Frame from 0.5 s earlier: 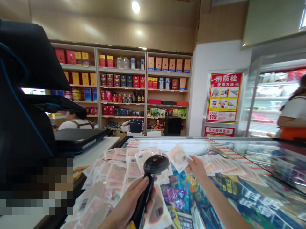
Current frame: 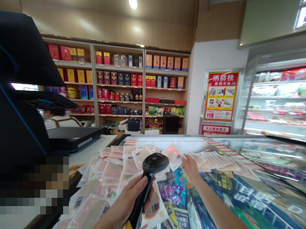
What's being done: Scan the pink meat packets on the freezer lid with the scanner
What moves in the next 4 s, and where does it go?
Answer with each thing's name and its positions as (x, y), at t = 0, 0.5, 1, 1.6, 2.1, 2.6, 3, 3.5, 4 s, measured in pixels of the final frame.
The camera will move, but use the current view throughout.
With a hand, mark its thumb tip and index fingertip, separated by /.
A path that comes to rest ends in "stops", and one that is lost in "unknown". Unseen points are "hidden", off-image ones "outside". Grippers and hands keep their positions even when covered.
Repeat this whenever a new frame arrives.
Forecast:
black and yellow barcode scanner: (149, 181) (144, 176) (140, 175) (122, 170) (135, 175) (149, 184) (153, 189) (157, 192) (196, 201)
pink meat packet: (173, 157) (185, 161) (187, 159) (192, 159) stops
pink meat packet: (142, 156) (142, 156) (143, 157) (143, 159) (159, 161) (179, 163) (177, 164) (212, 166) (253, 182)
left hand: (148, 177)/(154, 182) (146, 171)/(148, 177) (143, 169)/(145, 175) (126, 160)/(128, 166) (136, 166)/(143, 172) (151, 178)/(155, 182) (156, 183)/(159, 187) (161, 185)/(163, 195) (202, 190)/(202, 206)
right hand: (182, 158)/(180, 156) (194, 161)/(195, 156) (183, 163)/(181, 158) (157, 155)/(159, 156) (170, 157)/(169, 156) (187, 163)/(185, 159) (186, 165)/(183, 160) (220, 166)/(215, 160) (264, 181)/(257, 178)

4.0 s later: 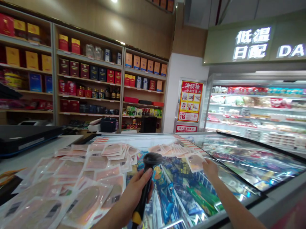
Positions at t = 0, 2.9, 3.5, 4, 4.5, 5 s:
black and yellow barcode scanner: (147, 178) (123, 184) (150, 184) (138, 185) (85, 205) (57, 218)
pink meat packet: hidden (159, 154) (190, 163) (189, 163) (190, 167) (190, 167)
pink meat packet: (109, 194) (109, 194) (109, 194) (109, 194) (102, 195) (93, 197)
left hand: (153, 169)/(152, 182) (126, 174)/(129, 185) (154, 172)/(154, 184) (142, 173)/(143, 186) (93, 189)/(95, 201) (67, 200)/(72, 209)
right hand: (204, 162)/(202, 161) (169, 154)/(168, 153) (200, 163)/(197, 159) (191, 162)/(189, 158) (130, 173)/(129, 171) (92, 209)/(103, 191)

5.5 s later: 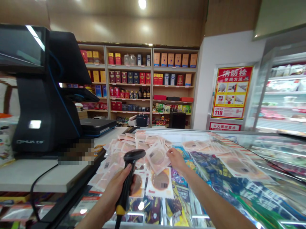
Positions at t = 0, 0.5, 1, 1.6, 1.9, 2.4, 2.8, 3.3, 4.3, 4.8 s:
black and yellow barcode scanner: (129, 174) (156, 168) (158, 156) (152, 153) (148, 152) (146, 151) (155, 148) (155, 152) (161, 157) (160, 156)
pink meat packet: (158, 158) (184, 151) (194, 146) (226, 163) stops
pink meat packet: (160, 181) (160, 181) (160, 181) (160, 181) (160, 181) (165, 160) (169, 159) (170, 160) (188, 140) (199, 147)
left hand: (133, 165)/(136, 177) (158, 161)/(159, 170) (159, 148)/(162, 155) (153, 146)/(157, 151) (149, 144)/(153, 149) (148, 144)/(151, 150) (154, 139)/(160, 145) (156, 143)/(161, 149) (164, 152)/(163, 159) (162, 150)/(163, 156)
right hand: (168, 154)/(167, 155) (194, 150)/(193, 152) (206, 148)/(204, 148) (236, 163)/(233, 164) (184, 167)/(182, 158) (162, 168)/(161, 156) (172, 163)/(175, 148) (176, 156)/(175, 156) (194, 142)/(194, 142) unknown

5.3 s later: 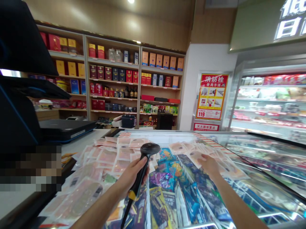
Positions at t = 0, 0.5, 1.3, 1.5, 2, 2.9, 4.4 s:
black and yellow barcode scanner: (144, 165) (141, 163) (124, 159) (122, 159) (113, 157) (140, 170) (132, 165)
pink meat packet: hidden hidden (141, 163) (140, 164) (163, 155) (165, 153) (188, 158)
left hand: (147, 157)/(148, 166) (144, 154)/(144, 161) (127, 150)/(130, 156) (124, 149)/(130, 154) (119, 148)/(123, 153) (141, 164)/(143, 172) (135, 157)/(137, 163)
right hand: (199, 159)/(200, 156) (200, 166)/(201, 167) (144, 170)/(152, 168) (145, 170)/(149, 163) (171, 150)/(171, 152) (171, 148)/(170, 149) (196, 159)/(198, 161)

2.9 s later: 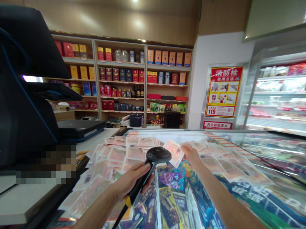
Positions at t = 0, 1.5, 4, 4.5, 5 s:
black and yellow barcode scanner: (149, 170) (141, 165) (144, 167) (146, 168) (142, 163)
pink meat packet: (174, 153) (199, 158) (200, 161) (200, 161) hidden
pink meat packet: hidden hidden (170, 146) (169, 147) (183, 152)
left hand: (150, 165)/(153, 172) (144, 157)/(146, 162) (145, 159)/(146, 167) (147, 161)/(147, 168) (143, 157)/(146, 163)
right hand: (181, 147)/(180, 149) (209, 160)/(210, 162) (181, 146)/(179, 145) (179, 147)/(177, 146) unknown

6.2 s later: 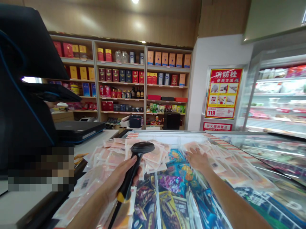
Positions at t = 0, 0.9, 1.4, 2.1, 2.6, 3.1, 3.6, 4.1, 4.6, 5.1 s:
black and yellow barcode scanner: (135, 165) (128, 163) (132, 166) (149, 176) (146, 173) (142, 169) (140, 168) (135, 167) (141, 170) (146, 175)
pink meat packet: (192, 149) (198, 149) stops
pink meat packet: hidden (152, 154) (167, 153) (173, 150) (178, 149) (211, 152) (214, 151) (216, 153) stops
pink meat packet: hidden hidden hidden hidden hidden (163, 155) (163, 155) (162, 155) (169, 152) (174, 152)
left hand: (137, 157)/(142, 162) (131, 153)/(134, 159) (135, 156)/(137, 163) (151, 171)/(152, 178) (148, 167)/(151, 172) (144, 162)/(147, 169) (142, 159)/(145, 164) (139, 159)/(142, 163) (143, 162)/(148, 166) (149, 167)/(152, 171)
right hand: (187, 156)/(186, 153) (156, 151)/(160, 142) (172, 151)/(176, 151) (177, 153)/(177, 150) (184, 151)/(187, 144) (212, 151)/(216, 148) (209, 153)/(214, 145) (167, 157)/(168, 149) (175, 155)/(174, 153) (179, 154)/(178, 152)

